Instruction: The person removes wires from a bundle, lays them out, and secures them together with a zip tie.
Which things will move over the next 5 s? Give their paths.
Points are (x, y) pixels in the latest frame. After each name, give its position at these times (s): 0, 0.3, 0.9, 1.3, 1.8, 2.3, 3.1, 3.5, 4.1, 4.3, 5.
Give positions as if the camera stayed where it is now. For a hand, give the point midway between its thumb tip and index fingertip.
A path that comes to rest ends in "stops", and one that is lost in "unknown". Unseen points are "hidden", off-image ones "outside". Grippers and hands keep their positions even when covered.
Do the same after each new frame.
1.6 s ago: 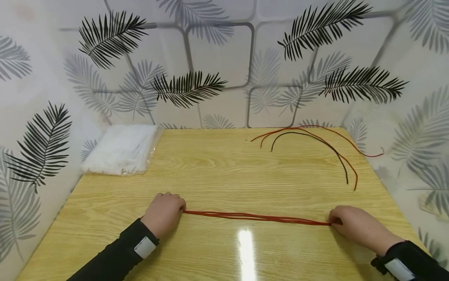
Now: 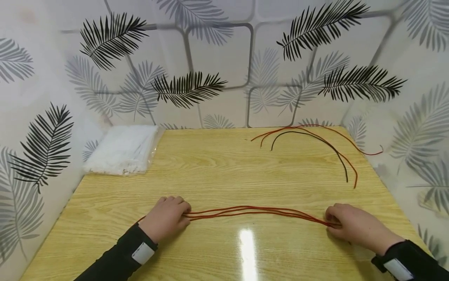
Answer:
black wire: (314, 137) (314, 137) (314, 137) (314, 137) (314, 137) (312, 135) (310, 143) (303, 153) (260, 179) (252, 188) (248, 198)
left hand: (194, 211) (197, 212) (201, 207) (202, 208) (198, 209) (197, 210) (201, 210) (203, 211) (204, 211) (204, 210) (202, 203)
right hand: (319, 220) (315, 221) (314, 208) (315, 174) (323, 146) (323, 146) (321, 158) (314, 165) (276, 182) (269, 189) (265, 202)

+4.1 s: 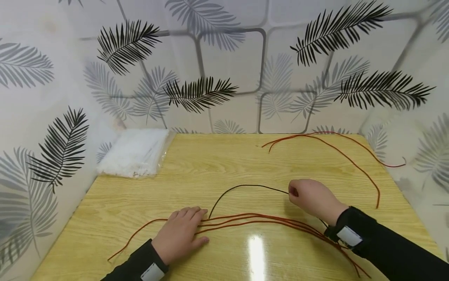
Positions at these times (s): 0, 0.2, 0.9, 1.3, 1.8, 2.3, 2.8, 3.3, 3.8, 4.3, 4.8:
bundle of red wires: (258, 217) (258, 217) (258, 217) (258, 217) (258, 218) (256, 228) stops
black wire: (270, 188) (262, 198) (257, 207) (264, 206) (265, 213) (264, 225) stops
left hand: (211, 218) (211, 217) (209, 210) (210, 210) (210, 217) (204, 218) (202, 217) (200, 217) (200, 218) (201, 215) (200, 213)
right hand: (287, 192) (279, 199) (274, 212) (289, 218) (303, 227) (309, 227) (311, 228) (312, 228) (312, 228) (315, 228) (318, 228)

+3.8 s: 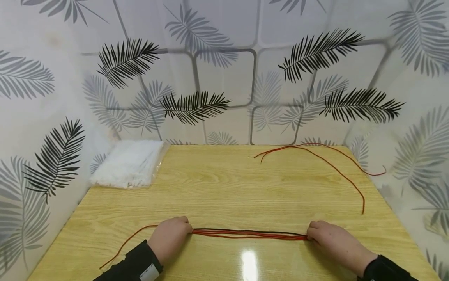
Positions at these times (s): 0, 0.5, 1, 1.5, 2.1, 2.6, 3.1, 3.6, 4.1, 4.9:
bundle of red wires: (250, 234) (250, 234) (250, 233) (250, 233) (250, 227) (250, 227) (253, 219) stops
black wire: (257, 231) (257, 230) (257, 230) (257, 229) (258, 224) (258, 224) (255, 217) stops
red wire: (321, 158) (321, 158) (321, 158) (321, 158) (321, 158) (321, 158) (321, 158) (321, 158) (319, 156) (302, 173)
left hand: (194, 228) (195, 225) (194, 223) (194, 222) (196, 226) (205, 224) (206, 226) (202, 225) (201, 225) (206, 225)
right hand: (302, 235) (305, 235) (308, 235) (308, 233) (305, 235) (300, 227) (305, 182) (322, 168) (320, 164) (309, 184)

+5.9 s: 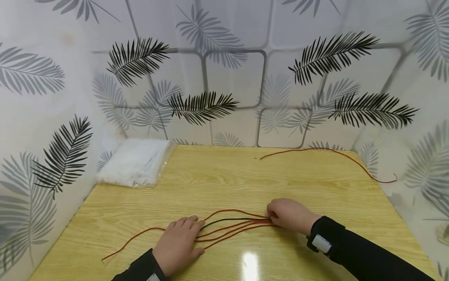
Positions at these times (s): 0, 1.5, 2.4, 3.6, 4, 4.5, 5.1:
bundle of red wires: (257, 222) (257, 233) stops
black wire: (258, 219) (261, 231) stops
red wire: (254, 215) (252, 228) (252, 228) (248, 229) hidden hidden hidden
left hand: (209, 228) (203, 228) (198, 226) (191, 224) stops
right hand: (269, 212) (309, 233) (316, 237) (326, 238) stops

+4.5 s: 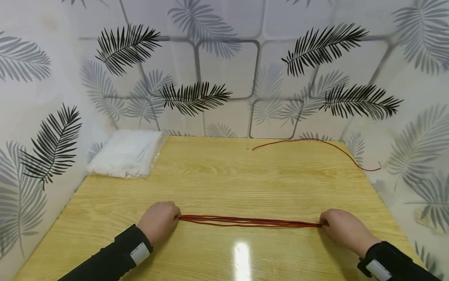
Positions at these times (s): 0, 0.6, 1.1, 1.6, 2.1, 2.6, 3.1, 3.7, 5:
bundle of red wires: (248, 222) (248, 222) (250, 218) (246, 217) stops
black wire: (254, 220) (254, 221) (252, 215) (247, 214) stops
red wire: (328, 143) (328, 143) (328, 143) (328, 143) (328, 143) (322, 141) (316, 139) (279, 156) (245, 201)
left hand: (183, 213) (184, 211) (189, 213) (199, 214) (198, 213) (194, 212) (195, 211) (202, 215) (199, 211)
right hand: (314, 220) (314, 221) (313, 223) (307, 202) (307, 151) unknown

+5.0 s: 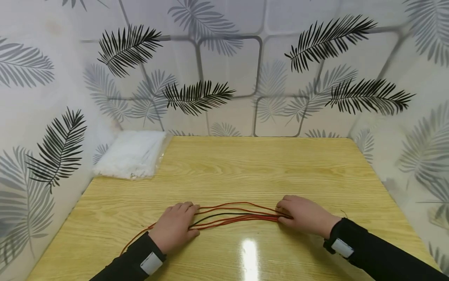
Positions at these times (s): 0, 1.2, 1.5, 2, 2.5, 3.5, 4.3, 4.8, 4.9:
red wire: (250, 203) (250, 205) (251, 209) (250, 216) hidden hidden hidden hidden hidden
left hand: (203, 213) (189, 220) (187, 219) (187, 216) (184, 216) (188, 209) (189, 208) (193, 210) (194, 209)
right hand: (275, 210) (306, 226) (307, 227) (310, 228) (310, 228) (310, 221) (310, 220) stops

